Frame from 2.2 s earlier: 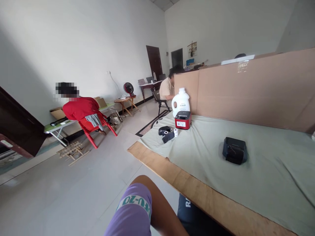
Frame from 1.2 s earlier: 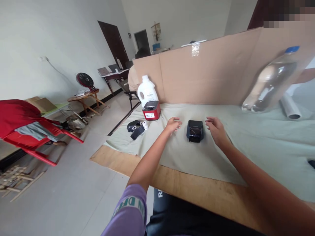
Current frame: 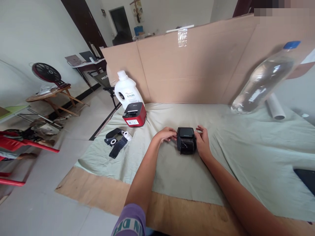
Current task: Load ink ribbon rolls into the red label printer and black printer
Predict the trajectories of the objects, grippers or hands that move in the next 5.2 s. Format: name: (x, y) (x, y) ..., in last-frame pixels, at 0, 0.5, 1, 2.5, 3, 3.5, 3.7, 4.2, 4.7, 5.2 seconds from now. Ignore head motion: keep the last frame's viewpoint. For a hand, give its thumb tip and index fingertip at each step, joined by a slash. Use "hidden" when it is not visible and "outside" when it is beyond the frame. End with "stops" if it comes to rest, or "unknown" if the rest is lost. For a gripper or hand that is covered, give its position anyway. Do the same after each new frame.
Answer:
black ink ribbon roll: (126, 134) (126, 134) (126, 134) (128, 131) (125, 134) (126, 133) (130, 129) (183, 133) (182, 139) (180, 138)
black ink ribbon roll: (129, 138) (129, 138) (129, 138) (134, 133) (137, 139) stops
left hand: (178, 135)/(177, 134) (179, 131)/(180, 128) (177, 124)/(177, 129) (134, 132)/(133, 128) (131, 132)/(126, 127) (126, 135)/(126, 130) (131, 132)/(129, 123) (184, 138)/(188, 130) (188, 142)/(187, 132) (187, 143)/(176, 128)
right hand: (195, 131)/(197, 126) (196, 131)/(198, 127) (197, 131)/(198, 127) (198, 132)/(200, 128) (198, 132)/(200, 128) (198, 132)/(200, 128) (197, 130)/(197, 126) (186, 134)/(185, 131) (187, 138)/(185, 134) (183, 139)/(182, 135)

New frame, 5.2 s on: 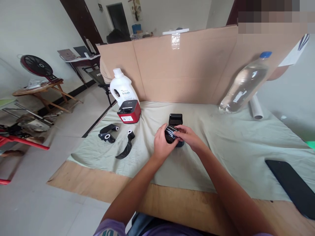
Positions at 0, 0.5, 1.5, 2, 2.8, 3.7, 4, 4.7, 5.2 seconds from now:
black portable printer: (176, 127) (176, 127) (173, 130) (173, 130) (174, 132) (175, 136) (175, 136) (212, 124) (231, 123)
left hand: (176, 137)/(167, 124) (172, 138)/(166, 125) (182, 148)/(176, 133) (178, 145)/(178, 138) (175, 144)/(178, 144) (171, 131)/(169, 125) (172, 130)/(170, 124) (205, 119)/(201, 117) (225, 116)/(220, 114)
right hand: (173, 133)/(172, 130) (172, 136)/(171, 133) (177, 126)/(177, 124) (181, 124)/(179, 122) (179, 130)/(176, 128) (176, 132)/(178, 125) (178, 132)/(179, 126) (221, 116)/(213, 121) (247, 112)/(239, 117)

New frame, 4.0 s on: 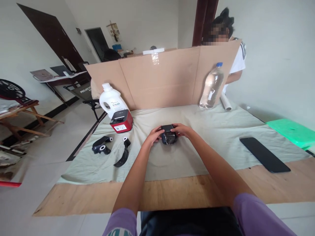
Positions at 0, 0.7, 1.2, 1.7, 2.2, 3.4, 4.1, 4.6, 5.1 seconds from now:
black portable printer: (168, 134) (195, 120) (210, 116) stops
red label printer: (122, 121) (122, 121) (122, 121) (123, 120) (127, 120) (169, 132) stops
left hand: (165, 129)/(162, 125) (190, 116)/(187, 115) (204, 111)/(201, 110) (115, 115)/(113, 113) (115, 117)/(118, 117) (157, 134)/(156, 127) (158, 132)/(155, 125) stops
right hand: (170, 130)/(170, 125) (201, 111)/(196, 116) (219, 105)/(215, 110) (142, 122)/(141, 117) (126, 126)/(132, 111) (171, 140)/(177, 123) (171, 140)/(173, 127) (171, 141)/(175, 123) (167, 126)/(164, 130)

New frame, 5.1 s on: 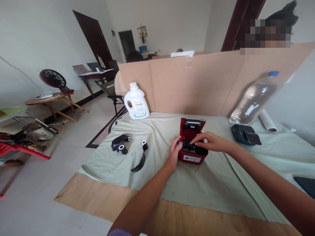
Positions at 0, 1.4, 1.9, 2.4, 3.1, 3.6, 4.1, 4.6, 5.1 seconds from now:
black ink ribbon roll: (145, 146) (145, 146) (145, 146) (145, 144) (181, 132) (189, 140) (189, 142) (192, 144) hidden
thin used ribbon roll: (190, 142) (143, 128) (140, 129) stops
right hand: (195, 141)/(189, 143) (138, 128)/(139, 127) (134, 132)/(138, 131) (147, 144)/(141, 144) (182, 134)/(175, 129) (192, 137)/(188, 136) (195, 139)/(193, 141) (203, 123)/(202, 127) (202, 142)/(202, 130)

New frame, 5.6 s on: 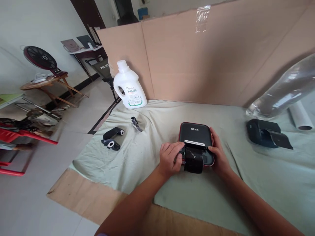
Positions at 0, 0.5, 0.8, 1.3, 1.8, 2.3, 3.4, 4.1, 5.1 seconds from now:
black portable printer: (265, 133) (265, 133) (265, 133) (265, 133) (265, 133) (265, 133) (265, 133) (261, 134) (194, 145)
red label printer: (196, 145) (195, 145) (194, 145) (193, 144) (192, 143) (195, 143) (137, 112) stops
thin used ribbon roll: (134, 122) (134, 122) (134, 122) (133, 120) (133, 133) (131, 144) stops
left hand: (180, 154)/(185, 145) (179, 155)/(184, 145) (179, 153)/(184, 145) (137, 120)/(131, 116) (131, 133)/(130, 132) (173, 146)/(171, 135) (123, 111)/(124, 107) (176, 212)/(192, 206) (187, 141)/(186, 138)
right hand: (208, 145)/(209, 128) (209, 142)/(210, 128) (207, 144)/(208, 129) (209, 144)/(208, 129) (209, 144)/(208, 129) (203, 164)/(208, 140) (146, 127)/(144, 115) (252, 131)/(272, 126) (206, 142)/(202, 137)

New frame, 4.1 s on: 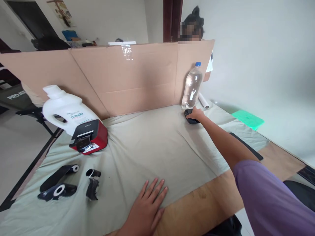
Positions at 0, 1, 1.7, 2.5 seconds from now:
black portable printer: (191, 117) (157, 142) stops
left hand: (160, 207)/(169, 190) (151, 141)/(149, 139) (150, 140)/(149, 137) (154, 137)/(154, 136)
right hand: (186, 117)/(194, 110) (163, 135)/(160, 133) (164, 139)/(160, 134) (164, 139)/(160, 136)

